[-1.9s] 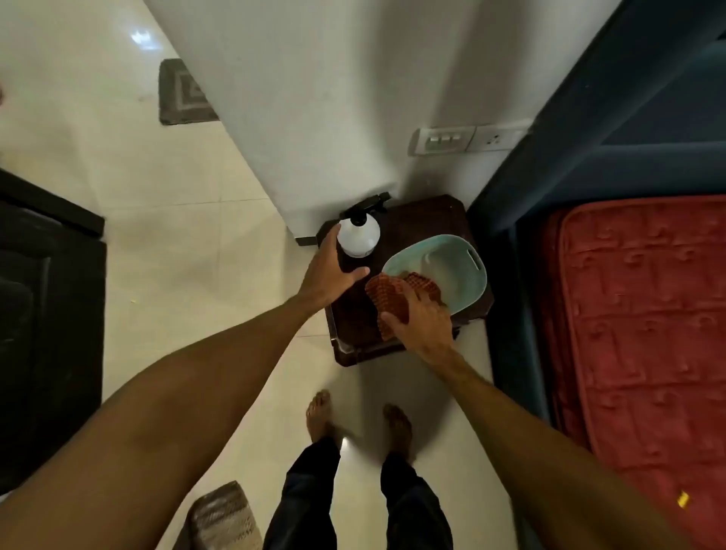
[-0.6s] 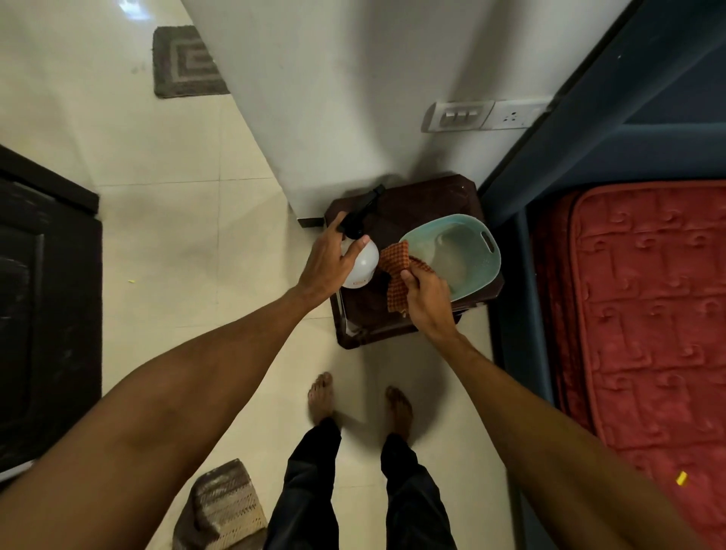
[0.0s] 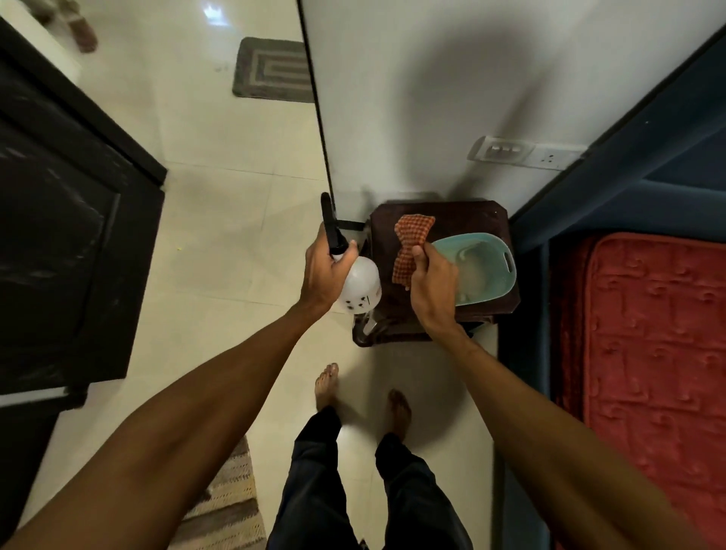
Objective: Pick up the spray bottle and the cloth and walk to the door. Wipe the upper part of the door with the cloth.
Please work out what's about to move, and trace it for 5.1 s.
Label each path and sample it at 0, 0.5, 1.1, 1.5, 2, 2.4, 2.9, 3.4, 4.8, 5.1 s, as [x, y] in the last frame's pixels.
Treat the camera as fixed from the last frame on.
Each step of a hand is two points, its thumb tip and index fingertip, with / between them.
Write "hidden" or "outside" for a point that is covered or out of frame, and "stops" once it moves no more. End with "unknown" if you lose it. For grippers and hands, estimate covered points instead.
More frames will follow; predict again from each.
white spray bottle with black trigger: [356, 279] [196, 321] outside outside outside outside outside outside outside hidden
orange checkered cloth: [410, 246] [249, 224] outside outside outside outside outside outside hidden hidden
left hand: [351, 245]/[341, 227] [162, 243]/[151, 228] outside outside outside outside outside outside unknown
right hand: [418, 247]/[411, 255] [257, 215]/[261, 229] outside outside outside outside outside outside unknown

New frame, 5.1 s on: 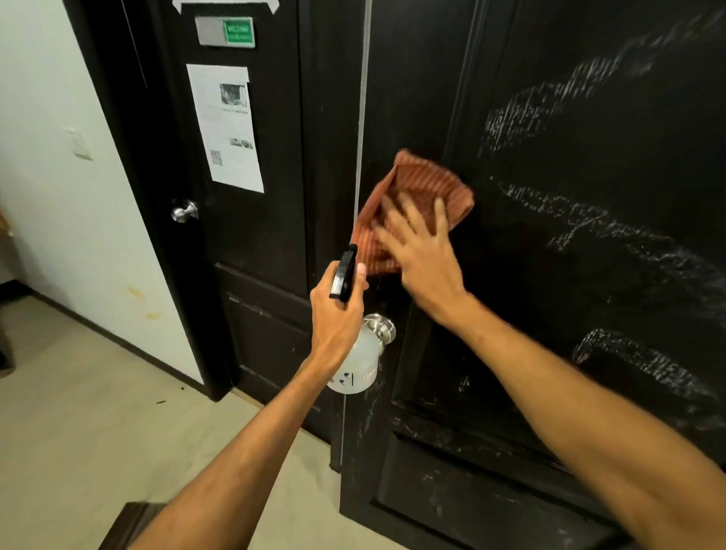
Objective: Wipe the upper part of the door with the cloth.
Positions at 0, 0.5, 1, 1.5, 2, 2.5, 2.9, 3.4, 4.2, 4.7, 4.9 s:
white spray bottle with black trigger: [360, 352] [361, 296] [391, 240] [387, 186] [357, 140] [360, 82] [378, 55] outside outside outside outside
orange checkered cloth: [408, 209] [415, 205] [520, 56] [463, 56] outside outside outside outside outside outside outside
left hand: [363, 262]/[367, 267] [370, 200]/[372, 210] [405, 133]/[408, 145] [397, 54]/[402, 67] outside/[362, 13] outside outside outside outside outside outside
right hand: [410, 253]/[380, 216] [424, 232]/[392, 191] [504, 98]/[496, 36] [439, 98]/[422, 52] outside outside outside outside outside outside outside

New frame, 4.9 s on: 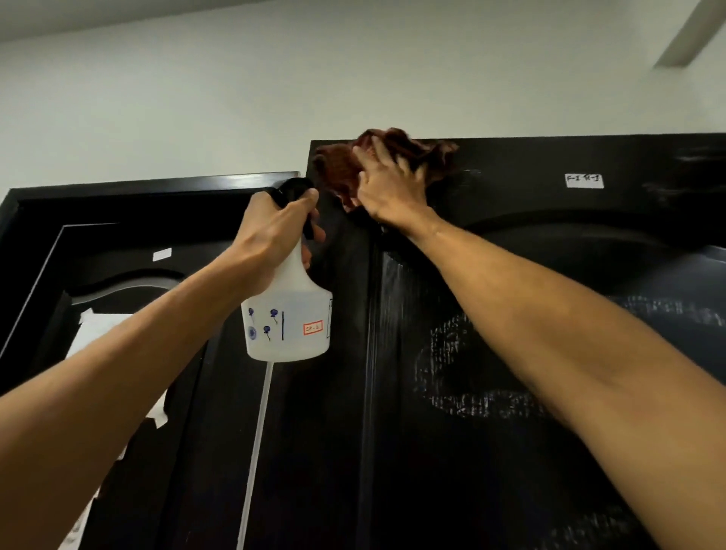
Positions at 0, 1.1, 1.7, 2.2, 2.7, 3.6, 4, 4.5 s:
white spray bottle with black trigger: [288, 298] [484, 331] [594, 304] [617, 281] [676, 303] outside outside outside
orange checkered cloth: [379, 167] [624, 211] [707, 177] outside outside outside outside outside
left hand: [313, 188]/[317, 218] [524, 218]/[520, 244] [639, 196]/[633, 222] [672, 178]/[661, 203] outside outside outside outside
right hand: [360, 183]/[358, 150] [579, 233]/[574, 194] [689, 181]/[683, 149] [688, 188]/[691, 148] outside outside outside outside

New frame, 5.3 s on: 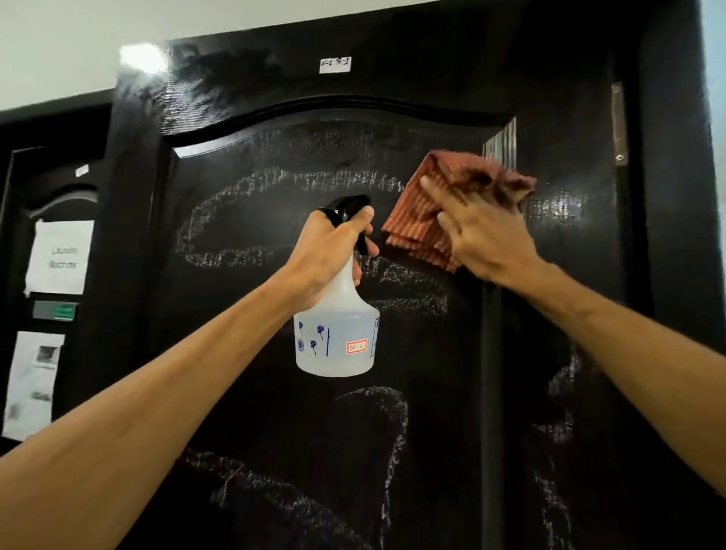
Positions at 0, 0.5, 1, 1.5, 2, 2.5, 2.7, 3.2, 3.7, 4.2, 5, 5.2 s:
white spray bottle with black trigger: [338, 311] [215, 303] [167, 315] [91, 315] [59, 323] [126, 339] [170, 347] [253, 356] [242, 327] [125, 286] [41, 235] [26, 264]
orange checkered cloth: [454, 206] [406, 164] [316, 183] [233, 174] [184, 268] [326, 237] [311, 284] [450, 270] [382, 226] [276, 163] [138, 101] [127, 167]
left hand: [367, 208]/[370, 234] [239, 207]/[248, 232] [196, 219]/[207, 239] [110, 221]/[126, 241] [86, 231]/[99, 254] [157, 245]/[167, 265] [205, 252]/[214, 274] [289, 258]/[298, 279] [271, 231]/[280, 251] [143, 197]/[153, 217] [35, 152]/[51, 168] [32, 179]/[43, 202]
right hand: [441, 212]/[429, 176] [369, 189]/[370, 144] [295, 195]/[289, 161] [207, 196]/[201, 162] [170, 284]/[164, 250] [299, 243]/[312, 203] [296, 297]/[293, 256] [413, 287]/[423, 238] [367, 233]/[364, 192] [243, 187]/[249, 148] [116, 112]/[112, 85] [108, 174]/[101, 146]

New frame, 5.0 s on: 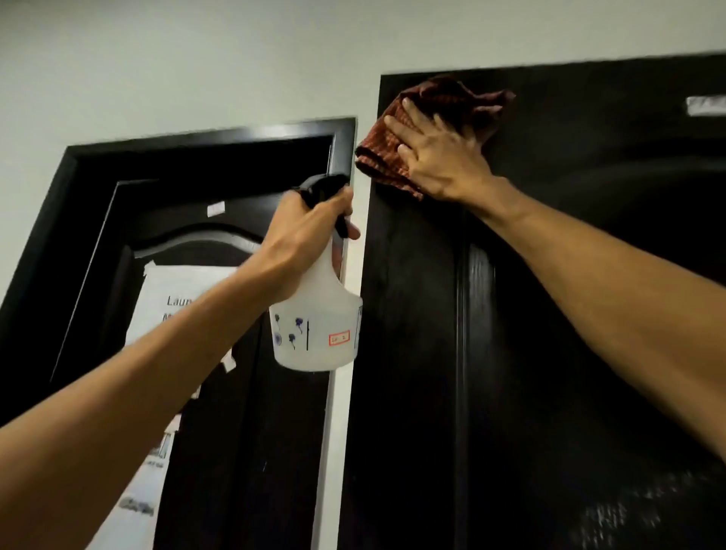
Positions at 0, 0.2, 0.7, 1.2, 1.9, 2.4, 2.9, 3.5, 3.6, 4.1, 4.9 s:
white spray bottle with black trigger: [316, 303] [314, 349] [375, 460] outside outside outside outside outside outside outside outside
orange checkered cloth: [427, 133] [413, 214] [523, 306] [719, 396] outside outside outside outside outside outside outside
left hand: [345, 188]/[350, 210] [350, 225]/[355, 258] [415, 309]/[414, 334] [672, 388]/[664, 419] outside outside outside outside outside outside outside
right hand: [398, 145]/[389, 113] [389, 220]/[376, 184] [490, 328]/[477, 279] [705, 413]/[682, 350] outside outside outside outside outside outside outside

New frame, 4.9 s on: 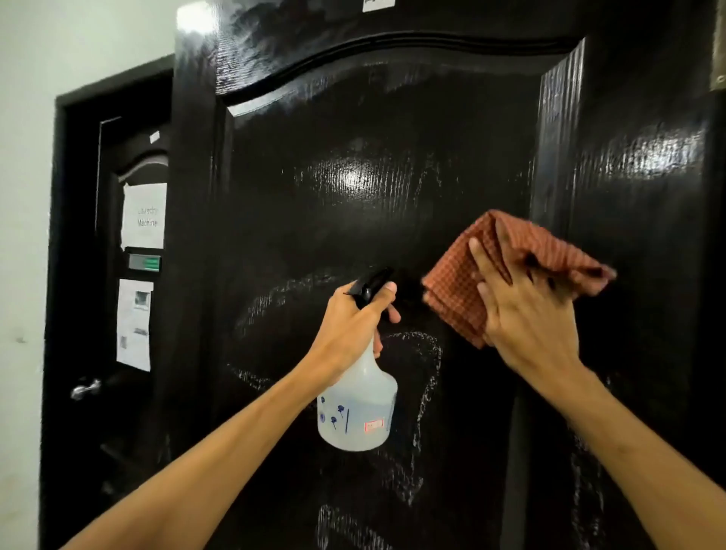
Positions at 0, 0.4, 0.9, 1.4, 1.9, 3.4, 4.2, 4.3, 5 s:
white spray bottle with black trigger: [358, 386] [317, 394] [239, 385] [171, 384] [128, 405] [324, 459] [353, 478] [359, 481] [460, 501]
orange checkered cloth: [510, 274] [458, 262] [372, 261] [275, 321] [246, 368] [450, 307] [528, 293] [516, 352] [603, 299]
left hand: [390, 284]/[393, 299] [345, 295]/[349, 308] [267, 295]/[276, 304] [200, 299]/[209, 307] [162, 316]/[171, 329] [349, 348]/[353, 352] [378, 359]/[384, 367] [386, 360]/[391, 369] [475, 373]/[474, 377]
right hand: [488, 284]/[486, 237] [442, 270]/[436, 227] [344, 286]/[334, 246] [265, 346]/[250, 311] [246, 391]/[242, 363] [436, 341]/[414, 297] [511, 327]/[490, 279] [515, 386]/[480, 337] [587, 336]/[553, 284]

